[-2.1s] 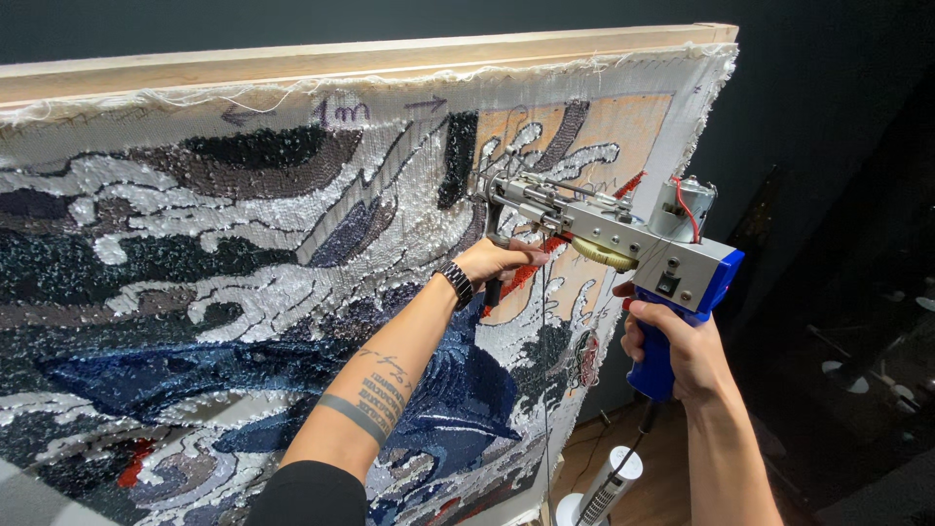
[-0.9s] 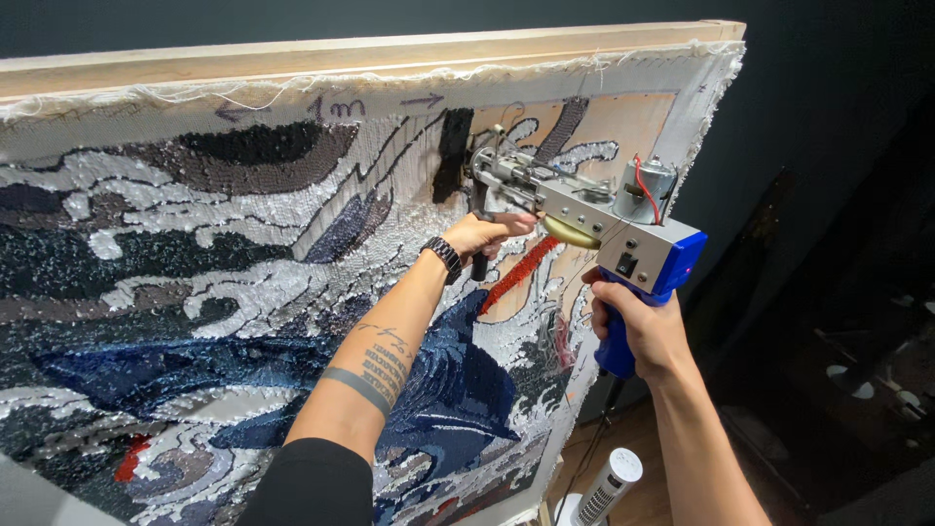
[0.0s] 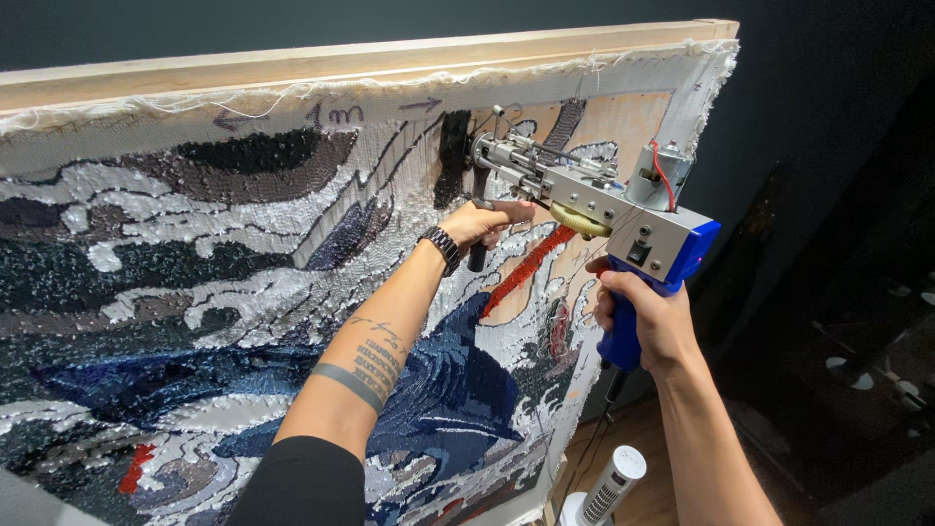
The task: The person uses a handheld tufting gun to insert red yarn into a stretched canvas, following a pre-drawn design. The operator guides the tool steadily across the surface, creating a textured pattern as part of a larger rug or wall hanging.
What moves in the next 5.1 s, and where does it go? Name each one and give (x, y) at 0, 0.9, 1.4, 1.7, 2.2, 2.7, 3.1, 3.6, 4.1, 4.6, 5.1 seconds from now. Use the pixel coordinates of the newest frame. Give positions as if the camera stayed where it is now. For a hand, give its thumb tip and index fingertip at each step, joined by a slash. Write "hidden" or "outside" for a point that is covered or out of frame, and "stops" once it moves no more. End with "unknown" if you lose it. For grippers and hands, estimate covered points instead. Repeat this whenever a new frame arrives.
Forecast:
blue and silver tufting gun: (606, 218) (622, 202) (645, 219) (671, 234) (671, 245) (641, 254) (637, 256) (623, 251) (598, 233) (605, 225) (612, 216)
left hand: (521, 219)/(522, 209) (536, 203)/(535, 187) (548, 214)/(542, 213) (556, 225)/(549, 220) (557, 239)/(547, 232) (546, 269)/(536, 264) (542, 271)/(536, 267) (536, 263)/(528, 260) (520, 244)/(517, 237) (527, 229)/(524, 217) (524, 223)/(521, 212)
right hand: (597, 273)/(592, 266) (611, 265)/(614, 259) (635, 279)/(641, 281) (658, 299)/(646, 277) (660, 310)/(644, 284) (639, 316)/(641, 325) (634, 318)/(641, 318) (619, 309)/(620, 304) (594, 288)/(587, 285) (599, 278)/(595, 278) (607, 273)/(597, 269)

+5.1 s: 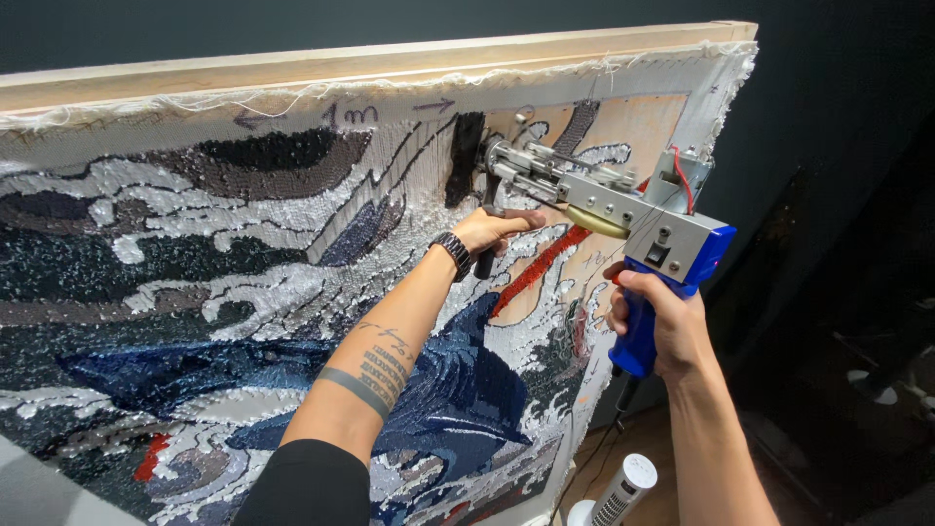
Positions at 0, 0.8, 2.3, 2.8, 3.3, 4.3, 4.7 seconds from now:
blue and silver tufting gun: (624, 218) (632, 208) (689, 228) (689, 262) (661, 265) (658, 260) (633, 254)
left hand: (535, 224)/(532, 213) (543, 210)/(539, 197) (575, 220)/(567, 211) (575, 266)/(570, 264) (563, 275)/(556, 267) (558, 273)/(552, 266) (547, 264)/(541, 258)
right hand: (618, 274)/(608, 270) (623, 265)/(613, 257) (677, 299)/(660, 276) (691, 329)/(667, 313) (663, 329)/(659, 315) (659, 322)/(649, 309) (635, 312)/(630, 295)

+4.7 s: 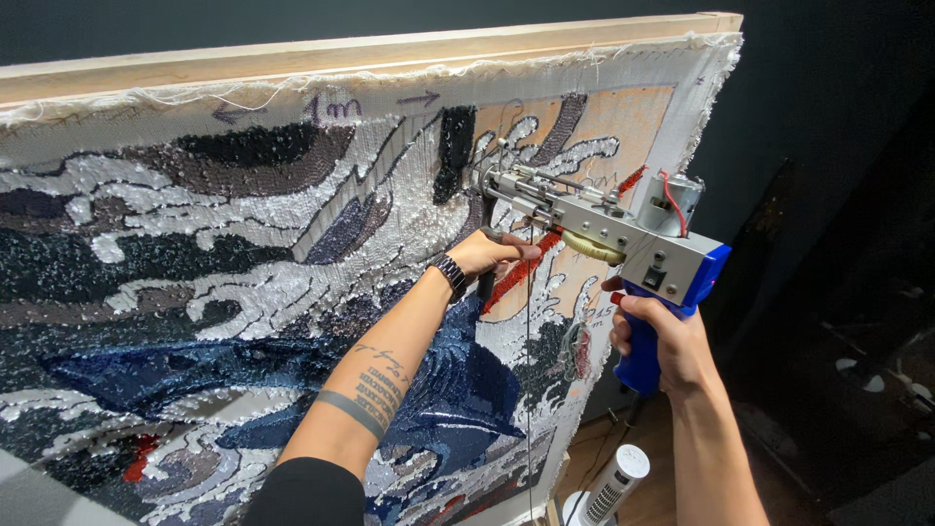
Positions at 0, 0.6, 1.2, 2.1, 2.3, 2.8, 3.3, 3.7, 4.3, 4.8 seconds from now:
blue and silver tufting gun: (619, 243) (591, 224) (605, 220) (625, 229) (658, 250) (652, 252) (630, 250) (614, 244) (596, 249) (625, 252)
left hand: (537, 254)/(531, 248) (523, 233)/(518, 229) (527, 227)/(523, 216) (539, 230)/(536, 224) (553, 238)/(550, 231) (550, 249)/(547, 244) (540, 254)/(540, 246) (540, 246)/(537, 242) (535, 240)/(532, 236) (532, 252)/(531, 247)
right hand: (621, 298)/(616, 282) (587, 281)/(581, 274) (601, 278)/(593, 270) (621, 289)/(615, 280) (650, 308)/(646, 304) (647, 311)/(643, 308) (631, 309)/(622, 303) (615, 305)/(609, 299) (596, 310)/(609, 339) (626, 315)/(627, 315)

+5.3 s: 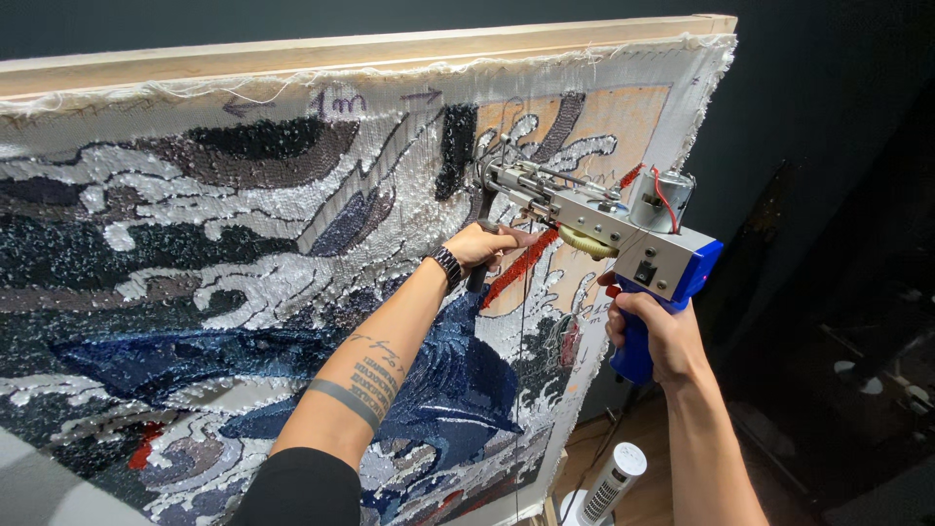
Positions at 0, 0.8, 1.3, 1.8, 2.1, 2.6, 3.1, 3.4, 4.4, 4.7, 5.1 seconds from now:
blue and silver tufting gun: (612, 238) (591, 226) (582, 232) (589, 218) (588, 212) (597, 209) (603, 201) (611, 195) (667, 223) (657, 241) (641, 247)
left hand: (527, 242)/(527, 238) (524, 233)/(520, 232) (512, 228)/(509, 225) (521, 217)/(519, 208) (514, 216)/(512, 208) (513, 210)/(511, 203) (522, 201)/(518, 193) (518, 194)/(514, 186) (562, 214)/(560, 205) (557, 240)/(554, 231) (549, 257)/(546, 248)
right hand: (614, 301)/(611, 303) (589, 284)/(582, 277) (581, 285)/(572, 280) (589, 277)/(584, 274) (589, 275)/(579, 266) (594, 271)/(584, 262) (598, 262)/(584, 249) (603, 257)/(588, 245) (656, 290)/(645, 273) (652, 309)/(644, 299) (640, 310)/(635, 303)

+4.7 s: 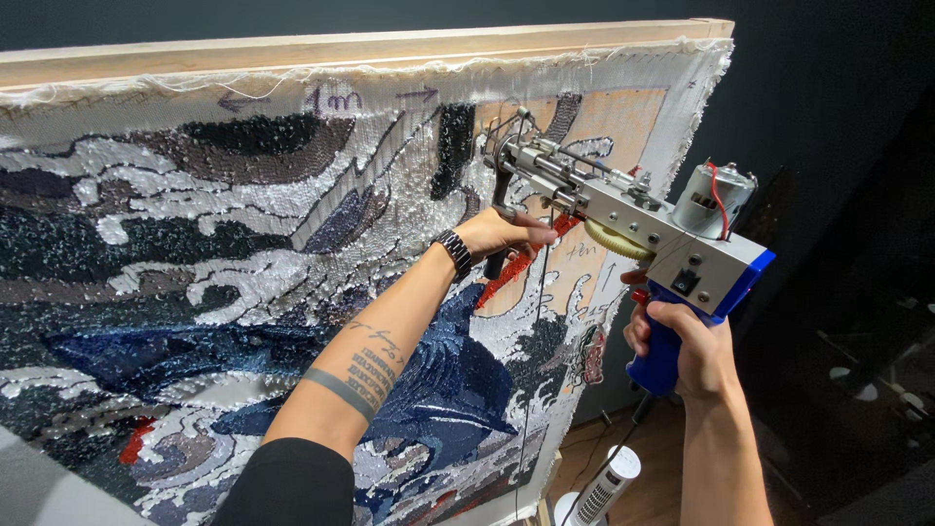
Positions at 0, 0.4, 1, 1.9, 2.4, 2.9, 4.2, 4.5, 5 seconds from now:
blue and silver tufting gun: (650, 238) (634, 245) (615, 239) (582, 225) (589, 217) (590, 214) (612, 196) (619, 202) (663, 223)
left hand: (552, 237)/(549, 229) (544, 254)/(542, 246) (536, 251)/(533, 245) (516, 231)/(512, 226) (512, 218)/(509, 211) (512, 214)/(506, 207) (531, 187)/(529, 177) (544, 192)/(536, 184) (569, 198)/(557, 197)
right hand: (643, 305)/(635, 295) (631, 306)/(626, 298) (611, 296)/(601, 285) (573, 273)/(563, 269) (581, 270)/(568, 259) (584, 271)/(573, 263) (604, 256)/(594, 243) (612, 255)/(607, 250) (654, 290)/(639, 280)

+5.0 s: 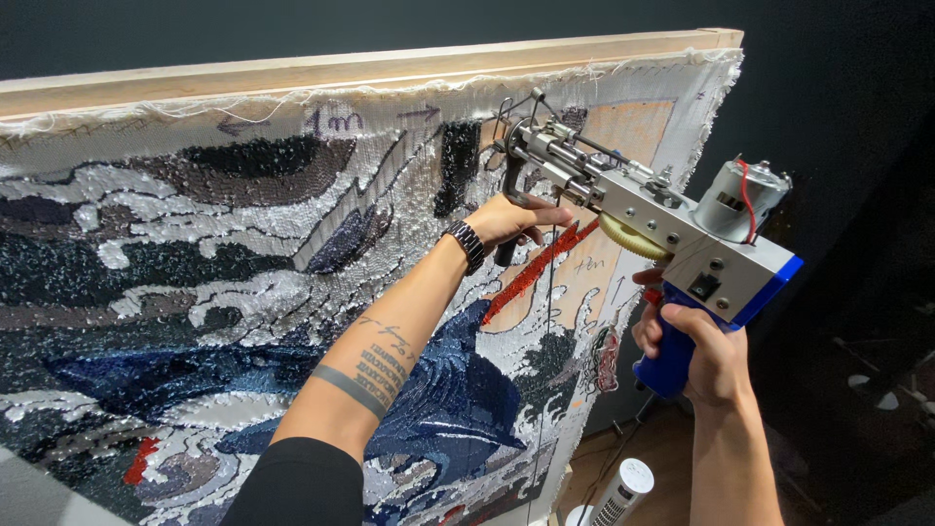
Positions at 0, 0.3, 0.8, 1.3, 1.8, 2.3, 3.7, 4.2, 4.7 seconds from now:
blue and silver tufting gun: (668, 238) (675, 244) (651, 244) (633, 229) (607, 217) (617, 206) (649, 231) (684, 243) (654, 239)
left hand: (570, 212)/(559, 210) (567, 235)/(558, 231) (554, 246)/(544, 244) (551, 237)/(543, 236) (536, 221)/(530, 220) (534, 212)/(527, 206) (552, 212)/(545, 220) (569, 231)/(558, 236) (559, 248)/(546, 251)
right hand: (658, 308)/(644, 297) (671, 307)/(648, 309) (647, 307)/(645, 303) (633, 297)/(621, 285) (599, 277)/(588, 267) (609, 268)/(594, 260) (642, 295)/(622, 275) (678, 320)/(650, 299) (652, 307)/(632, 290)

